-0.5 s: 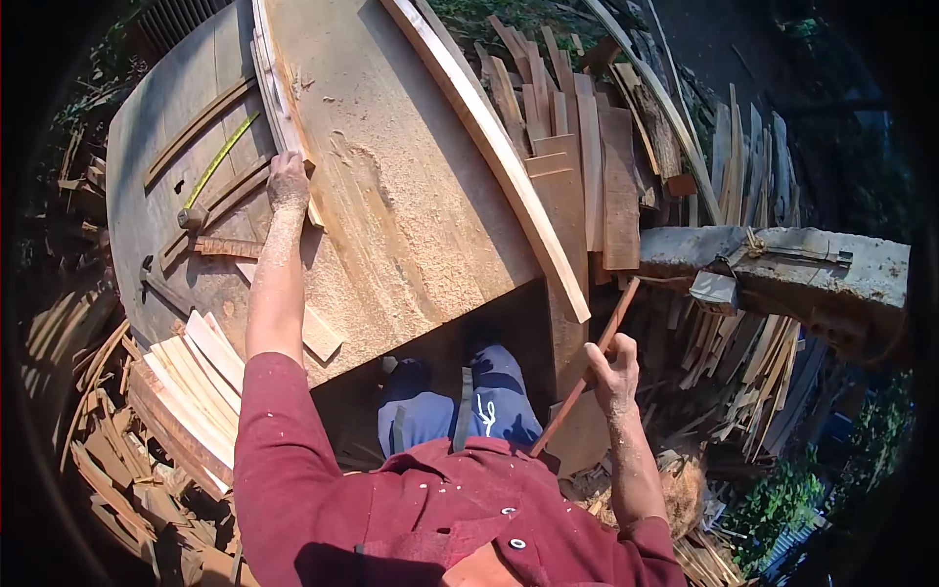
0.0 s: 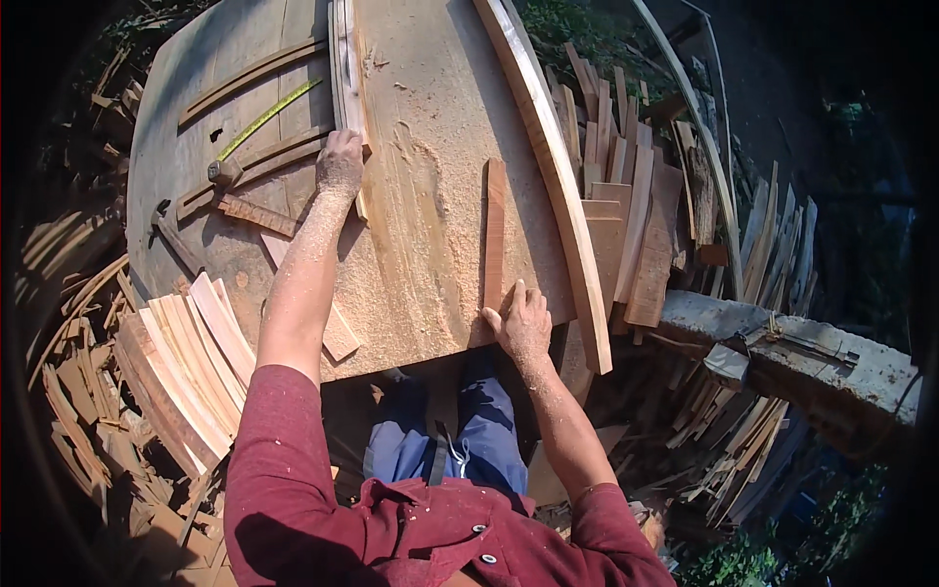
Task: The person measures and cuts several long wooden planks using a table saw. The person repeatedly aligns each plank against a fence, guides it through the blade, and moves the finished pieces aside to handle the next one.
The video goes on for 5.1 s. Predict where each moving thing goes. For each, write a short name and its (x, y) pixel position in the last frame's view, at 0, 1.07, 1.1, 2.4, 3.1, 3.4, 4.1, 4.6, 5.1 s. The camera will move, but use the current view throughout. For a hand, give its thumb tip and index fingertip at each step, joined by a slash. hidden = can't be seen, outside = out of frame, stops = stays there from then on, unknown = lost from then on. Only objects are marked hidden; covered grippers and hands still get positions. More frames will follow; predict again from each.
short reddish-brown wooden push stick: (494, 242) (389, 216) (388, 216) (368, 205) (368, 193) (364, 188) (362, 174) (364, 164) (360, 157)
long pale wooden plank: (346, 62) (348, 65) (347, 64) (347, 59) (347, 48) (321, 48) (317, 35) (319, 22) (313, 19)
left hand: (355, 146)/(359, 140) (355, 140)/(364, 129) (355, 140)/(364, 129) (360, 140)/(370, 126) (350, 144)/(363, 120) (327, 162)/(333, 137) (331, 171)/(329, 150) (290, 193)/(279, 178) (277, 217)/(257, 211)
right hand: (491, 309)/(522, 276) (423, 296)/(425, 249) (423, 294)/(424, 247) (392, 282)/(400, 230) (387, 265)/(398, 220) (386, 259)/(396, 214) (388, 244)/(399, 198) (386, 230)/(401, 189) (384, 221)/(397, 178)

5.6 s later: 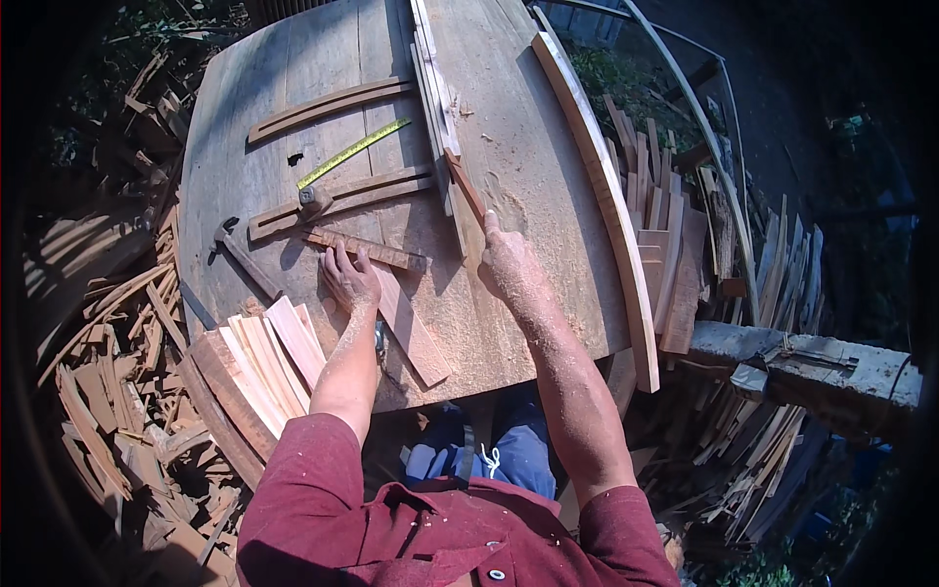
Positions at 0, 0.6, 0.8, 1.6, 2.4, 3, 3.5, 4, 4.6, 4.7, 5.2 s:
short reddish-brown wooden push stick: (471, 197) (470, 186) (468, 182) (465, 167) (450, 116) (448, 83) (571, 193) (582, 243) stops
long pale wooden plank: (433, 62) (432, 57) (433, 56) (437, 45) (425, 34) (419, 28) (425, 36) (425, 36) (435, 37) (446, 45) (548, 124)
left hand: (364, 250)/(341, 242) (364, 251)/(340, 242) (364, 251)/(340, 243) (362, 252)/(338, 242) (367, 253)/(342, 244) (372, 260)/(344, 246) (371, 258)/(341, 246) (370, 264)/(341, 250) (371, 269)/(343, 253) (370, 271)/(341, 255) (370, 257)/(334, 246)
right hand: (493, 251)/(500, 225) (490, 238)/(496, 211) (489, 232)/(492, 210) (481, 215)/(483, 205) (466, 148)/(467, 139) (475, 104)/(474, 100) (583, 250)/(588, 222) (474, 49)/(500, 47) (444, 42)/(455, 47) (457, 43)/(468, 48) (568, 133)/(573, 140)

